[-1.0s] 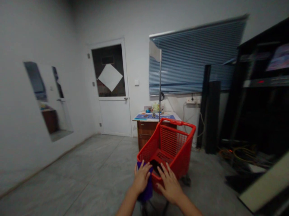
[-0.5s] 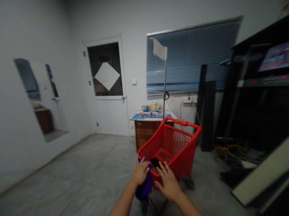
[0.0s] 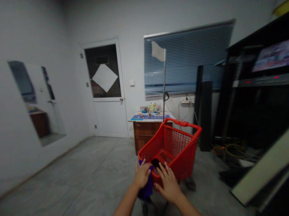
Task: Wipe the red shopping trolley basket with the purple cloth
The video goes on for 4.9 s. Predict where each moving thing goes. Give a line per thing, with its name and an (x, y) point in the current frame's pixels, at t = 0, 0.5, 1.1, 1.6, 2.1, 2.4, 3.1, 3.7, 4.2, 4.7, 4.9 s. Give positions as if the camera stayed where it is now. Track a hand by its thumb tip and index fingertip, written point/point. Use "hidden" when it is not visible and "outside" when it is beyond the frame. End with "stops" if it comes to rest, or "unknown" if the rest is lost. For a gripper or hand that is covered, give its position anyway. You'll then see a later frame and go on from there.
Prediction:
purple cloth: (146, 182) (150, 185) (147, 183) (149, 184) (151, 185) (150, 183) (151, 182) (147, 180) (147, 181) (147, 181) (145, 180)
right hand: (155, 184)/(157, 168) (156, 184)/(157, 166) (155, 183)/(157, 165) (156, 182)/(157, 164) (156, 182)/(158, 164) (156, 181)/(158, 164) (165, 166)/(166, 157) (161, 167)/(164, 156) (159, 167)/(163, 157) (162, 162)/(164, 155) (162, 161)/(165, 154)

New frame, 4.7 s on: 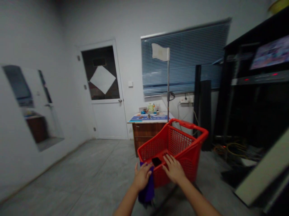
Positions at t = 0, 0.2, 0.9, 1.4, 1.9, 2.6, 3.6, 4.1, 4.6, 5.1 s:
red shopping trolley: (172, 157) (171, 156) (175, 158) (177, 158) (178, 159) (179, 160) (181, 161) stops
purple cloth: (147, 185) (145, 184) (149, 184) (148, 182) (152, 183) (150, 182) (156, 183) (157, 183) (150, 183) (154, 180)
left hand: (150, 171)/(153, 164) (148, 169)/(152, 163) (152, 169)/(154, 162) (149, 168)/(152, 162) (152, 167)/(154, 162) (151, 166)/(153, 161) (156, 167)/(159, 161) (157, 167)/(160, 161) (151, 166)/(154, 161) (154, 165)/(157, 160)

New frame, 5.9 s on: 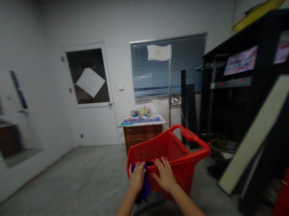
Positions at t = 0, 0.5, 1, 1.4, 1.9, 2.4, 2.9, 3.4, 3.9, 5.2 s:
purple cloth: (142, 185) (146, 184) (143, 185) (143, 185) (146, 185) (152, 184) (153, 183) (154, 184) (157, 182) (158, 180)
left hand: (143, 169)/(147, 162) (147, 168)/(150, 162) (146, 170)/(149, 162) (146, 171)/(148, 162) (148, 170)/(149, 162) (152, 171)/(153, 161) (151, 171)/(153, 162) (153, 170)/(155, 161) (155, 170)/(156, 161) (160, 169)/(161, 159)

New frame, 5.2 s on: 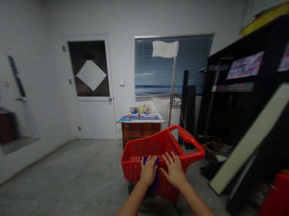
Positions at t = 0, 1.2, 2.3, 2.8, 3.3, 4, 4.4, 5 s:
red shopping trolley: (159, 162) (158, 162) (155, 161) (153, 160) stops

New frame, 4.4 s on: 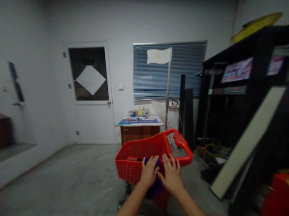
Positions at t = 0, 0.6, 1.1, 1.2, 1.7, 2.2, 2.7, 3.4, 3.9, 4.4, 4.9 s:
red shopping trolley: (152, 164) (151, 163) (151, 163) (151, 162) (150, 163) (150, 163) (150, 163) (148, 161) (147, 160) stops
purple cloth: (154, 179) (155, 180) (159, 180) (159, 180) (157, 179) (152, 179) (160, 180) (161, 178) (165, 178) stops
left hand: (154, 167)/(157, 157) (156, 166)/(159, 156) (158, 166)/(161, 156) (158, 166)/(161, 156) (157, 165)/(160, 156) (153, 167)/(156, 157) (162, 165)/(166, 156) (168, 167)/(173, 158) (170, 162)/(175, 154) (166, 160)/(169, 155) (166, 160)/(170, 154)
right hand: (156, 171)/(162, 156) (163, 167)/(166, 155) (162, 168)/(166, 155) (162, 168)/(166, 155) (162, 168)/(166, 155) (170, 164)/(171, 153) (173, 165)/(172, 154) (174, 165)/(174, 154) (173, 164)/(175, 152) (179, 162)/(180, 152) (177, 162)/(177, 152)

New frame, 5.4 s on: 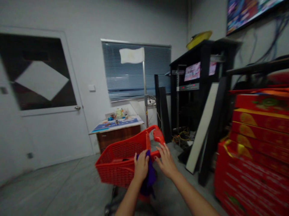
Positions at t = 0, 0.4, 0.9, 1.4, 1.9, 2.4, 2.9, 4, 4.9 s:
red shopping trolley: (131, 160) (131, 161) (130, 161) (130, 162) (129, 162) (129, 162) (130, 162) (132, 157) (131, 151)
purple cloth: (147, 174) (147, 175) (143, 175) (146, 173) (147, 175) (145, 175) (147, 175) (146, 171) (138, 167)
left hand: (147, 156)/(150, 150) (147, 155)/(150, 150) (145, 154)/(149, 150) (149, 152)/(152, 148) (148, 154)/(151, 149) (147, 154)/(150, 149) (148, 155)/(151, 150) (148, 153)/(151, 148) (140, 151)/(143, 146)
right hand: (155, 156)/(156, 147) (154, 156)/(156, 147) (153, 156)/(155, 147) (152, 156)/(154, 147) (150, 157)/(153, 148) (150, 158)/(152, 148) (151, 159)/(153, 147) (155, 155)/(155, 144) (148, 151)/(148, 142)

